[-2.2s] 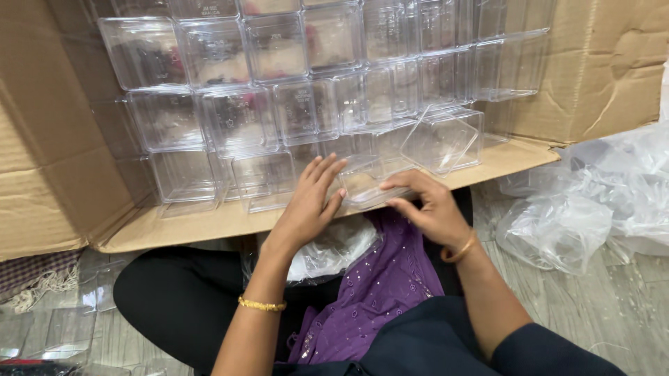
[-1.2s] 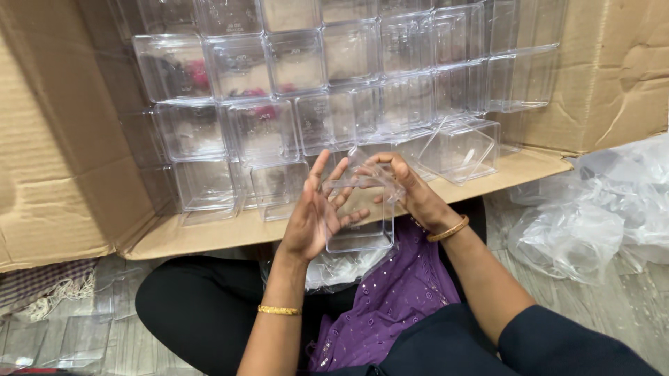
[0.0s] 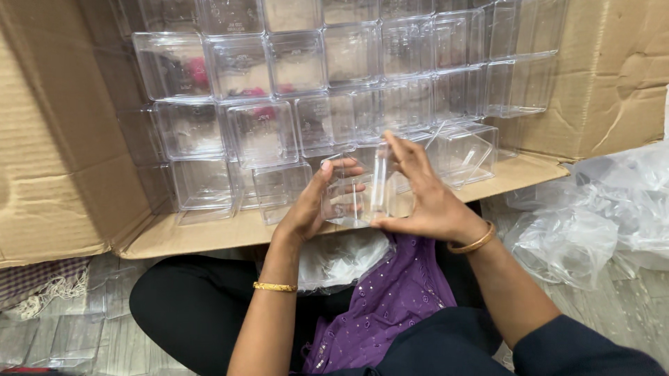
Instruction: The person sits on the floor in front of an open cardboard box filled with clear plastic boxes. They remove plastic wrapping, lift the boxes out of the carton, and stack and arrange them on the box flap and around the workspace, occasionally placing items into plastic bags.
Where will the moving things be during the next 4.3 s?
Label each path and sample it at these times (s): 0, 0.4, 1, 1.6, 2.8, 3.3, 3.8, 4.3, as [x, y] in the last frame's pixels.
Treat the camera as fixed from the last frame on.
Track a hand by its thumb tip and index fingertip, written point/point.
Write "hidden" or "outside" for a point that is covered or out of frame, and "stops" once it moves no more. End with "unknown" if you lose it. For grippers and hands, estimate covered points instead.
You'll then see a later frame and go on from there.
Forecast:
clear plastic box: [203, 188] [203, 188] [203, 188] [203, 188] [203, 188] [203, 192] [220, 204] hidden
left hand: [327, 165]/[354, 164] [330, 170]/[355, 168] [331, 169]/[359, 168] [322, 166]/[350, 151] [339, 186]/[333, 164] [209, 226]/[192, 222] [245, 189]/[243, 180] [132, 84]/[103, 49]
right hand: [374, 225]/[387, 132] [365, 237]/[362, 145] [367, 244]/[356, 152] [364, 221]/[387, 138] [354, 191]/[346, 153] [371, 172]/[367, 150] [316, 230]/[310, 171] [404, 168]/[413, 146]

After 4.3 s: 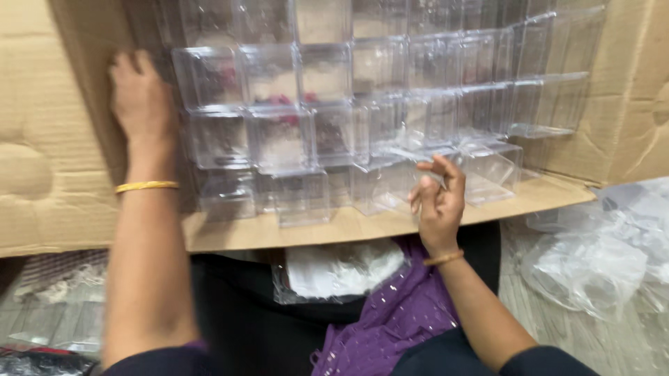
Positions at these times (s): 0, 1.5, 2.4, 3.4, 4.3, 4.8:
clear plastic box: hidden [252, 178] [246, 178] [250, 189] [241, 191] [243, 195]
clear plastic lid: [426, 188] [393, 171] [396, 172] [397, 183] [412, 209] [415, 218]
left hand: [167, 87]/[143, 54] [229, 178]/[223, 158] [231, 181]/[211, 165] [218, 180]/[205, 162] [219, 188]/[190, 178] [231, 190]/[200, 182]
right hand: [423, 181]/[433, 160] [367, 191]/[392, 157] [368, 198]/[405, 153] [369, 192]/[415, 144] [434, 214]/[381, 194] [452, 219]/[385, 202]

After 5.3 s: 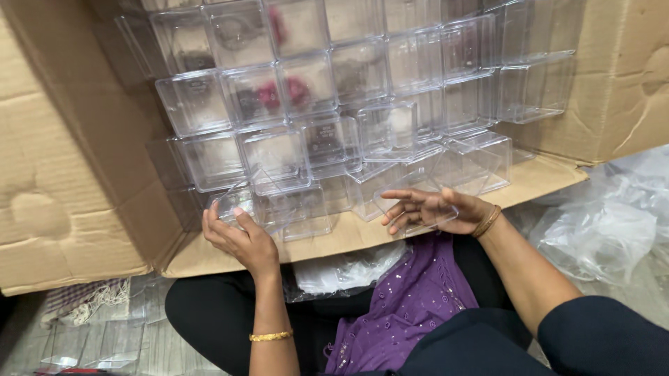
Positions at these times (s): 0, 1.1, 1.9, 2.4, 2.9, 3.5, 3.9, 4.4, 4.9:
clear plastic box: [249, 207] [314, 167] [182, 201] [175, 204] [178, 134] [313, 144] [323, 170] [329, 172] [331, 177]
clear plastic lid: [416, 205] [411, 199] [411, 197] [409, 187] [395, 155] [326, 118] [325, 160] [329, 166] [328, 170]
left hand: [239, 210]/[215, 204] [296, 187]/[258, 156] [168, 206]/[171, 201] [161, 212]/[168, 200] [159, 155]/[152, 125] [291, 121]/[315, 124] [277, 138]/[322, 146] [282, 139]/[324, 145] [294, 145]/[332, 163]
right hand: [448, 190]/[382, 196] [436, 171]/[373, 191] [432, 166]/[373, 184] [423, 159]/[372, 171] [408, 169]/[387, 117] [333, 161]/[344, 77] [328, 205]/[321, 112] [325, 210]/[316, 121] [326, 214]/[319, 129]

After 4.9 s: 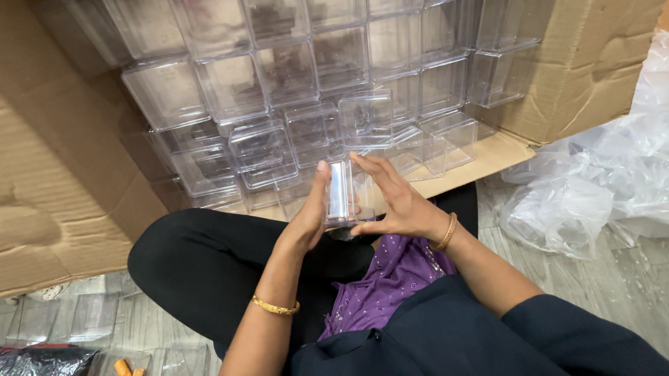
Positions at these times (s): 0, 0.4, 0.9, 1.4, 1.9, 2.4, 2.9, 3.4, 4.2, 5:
clear plastic box: [348, 193] [435, 168] [411, 178] stops
pack of white plastic bags: hidden hidden hidden hidden hidden hidden hidden [379, 228] [556, 194] [401, 257]
left hand: [318, 166]/[351, 182] [371, 251]/[354, 246] [393, 278]/[382, 263] [250, 266]/[251, 249] [222, 287]/[220, 264] [185, 308]/[207, 292] [274, 286]/[292, 257] [340, 239]/[344, 229] [379, 211]/[383, 198] [367, 212]/[373, 207]
right hand: [355, 238]/[352, 155] [403, 203]/[453, 140] [419, 194]/[444, 167] [414, 244]/[422, 229] [447, 226]/[442, 223] [494, 289]/[481, 281] [389, 223]/[395, 211] [398, 227]/[399, 229] [653, 207]/[626, 203] [452, 256]/[442, 242]

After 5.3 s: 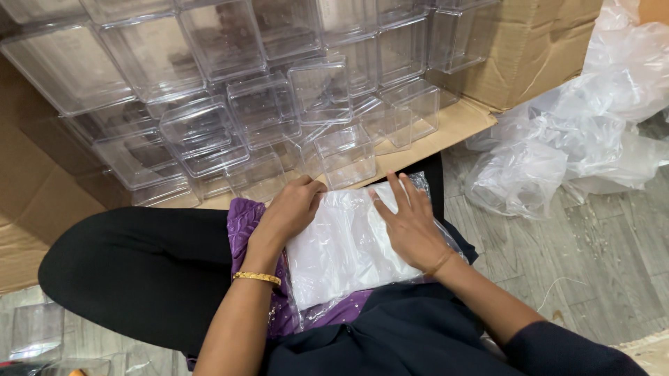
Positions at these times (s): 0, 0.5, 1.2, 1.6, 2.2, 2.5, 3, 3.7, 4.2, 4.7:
pack of white plastic bags: [350, 242] [350, 246] [356, 244] [376, 247] [410, 237] stops
thin white plastic bag: hidden hidden [379, 221] [419, 160] [340, 209] [346, 214] [342, 212] [342, 205] [345, 217] [338, 207]
left hand: [319, 196]/[324, 190] [321, 194]/[323, 191] [369, 231]/[362, 192] [371, 259]/[367, 213] [319, 169]/[324, 169] [333, 185]/[339, 177] [328, 153]/[334, 148] [327, 148]/[330, 149] [315, 150]/[327, 167] [320, 160]/[311, 154]
right hand: [391, 219]/[374, 195] [366, 210]/[365, 203] [385, 218]/[388, 209] [491, 159]/[485, 145] [383, 227]/[378, 221] [387, 165]/[389, 134] [353, 163]/[352, 161] [364, 147]/[357, 136] [382, 161]/[377, 169] [382, 143]/[378, 135]

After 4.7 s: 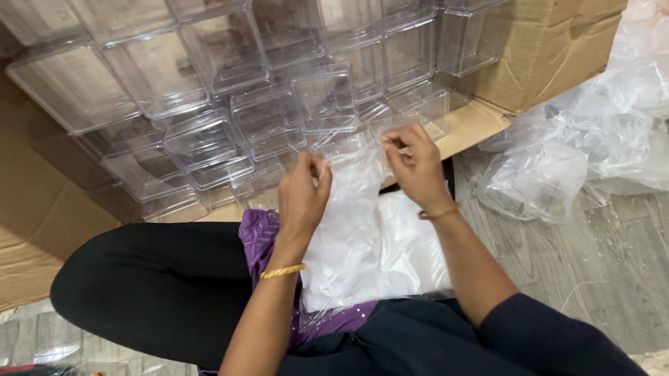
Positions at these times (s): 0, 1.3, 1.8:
thin white plastic bag: [345, 214] [366, 220] [366, 211]
thin translucent plastic bag: [361, 183] [547, 141] [558, 155]
left hand: [326, 166]/[317, 161] [371, 154]/[373, 144] [361, 143]/[376, 145]
right hand: [389, 148]/[385, 141] [582, 174]/[563, 159] [403, 167]/[406, 149]

